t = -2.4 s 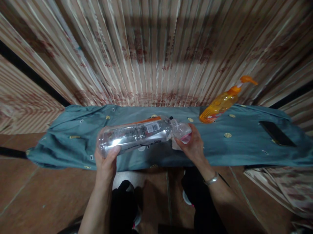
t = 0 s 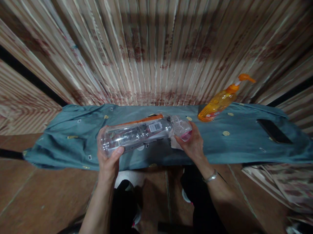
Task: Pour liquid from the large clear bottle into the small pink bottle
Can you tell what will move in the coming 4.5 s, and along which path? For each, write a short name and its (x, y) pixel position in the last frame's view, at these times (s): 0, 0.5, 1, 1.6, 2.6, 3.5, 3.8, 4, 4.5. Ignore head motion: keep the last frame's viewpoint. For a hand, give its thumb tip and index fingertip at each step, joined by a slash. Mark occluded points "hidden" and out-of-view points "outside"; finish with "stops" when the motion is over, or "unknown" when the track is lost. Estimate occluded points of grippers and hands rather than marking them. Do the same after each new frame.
left hand: (122, 146)/(108, 128) (123, 147)/(105, 126) stops

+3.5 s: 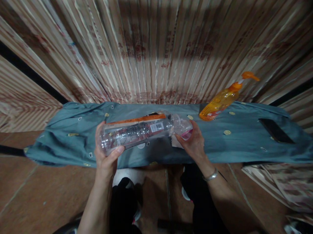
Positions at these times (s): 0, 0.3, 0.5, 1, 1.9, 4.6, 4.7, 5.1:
right hand: (176, 134)/(189, 120) (176, 134)/(188, 120) (175, 135)/(188, 121) (176, 134)/(188, 120) (175, 135)/(188, 121) (181, 133)/(193, 115) (182, 133)/(193, 115) (182, 136)/(191, 118)

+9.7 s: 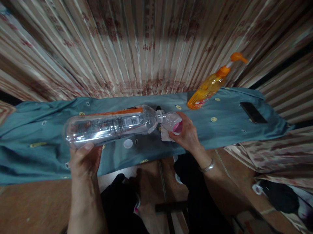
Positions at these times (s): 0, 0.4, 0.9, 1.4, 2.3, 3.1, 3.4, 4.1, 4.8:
large clear bottle with orange-striped label: (113, 125) (113, 125) (113, 125) (113, 125) (113, 125) (112, 125) (112, 125) (117, 125) (122, 124)
left hand: (97, 143)/(78, 123) (97, 143)/(80, 122) (99, 142)/(85, 126) (98, 141)/(84, 125) (99, 142)/(81, 124) (98, 141)/(80, 128) (98, 142)/(79, 125) unknown

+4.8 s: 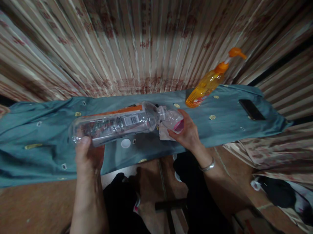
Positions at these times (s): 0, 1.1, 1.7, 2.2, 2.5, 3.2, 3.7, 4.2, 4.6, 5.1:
left hand: (92, 135)/(88, 122) (103, 139)/(97, 131) (104, 140)/(89, 122) (102, 142)/(82, 121) (103, 142)/(84, 123) (104, 146)/(86, 123) (105, 147)/(83, 120) (105, 147)/(79, 118) (106, 146)/(80, 118) (104, 146)/(81, 121)

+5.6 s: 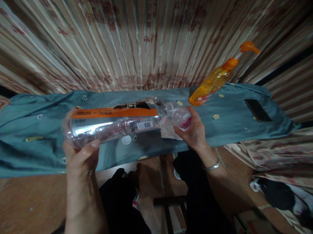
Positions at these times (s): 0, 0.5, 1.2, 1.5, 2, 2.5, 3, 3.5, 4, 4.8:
large clear bottle with orange-striped label: (117, 122) (117, 122) (118, 121) (117, 121) (118, 121) (119, 121) (120, 121) (124, 121) (125, 121) (128, 125)
left hand: (105, 140)/(77, 111) (105, 141)/(81, 113) (105, 142)/(74, 109) (104, 142)/(74, 110) (104, 141)/(76, 110) (105, 141)/(79, 112) (106, 140)/(88, 118) (109, 138)/(91, 117) (110, 140)/(82, 111) (112, 144)/(94, 123)

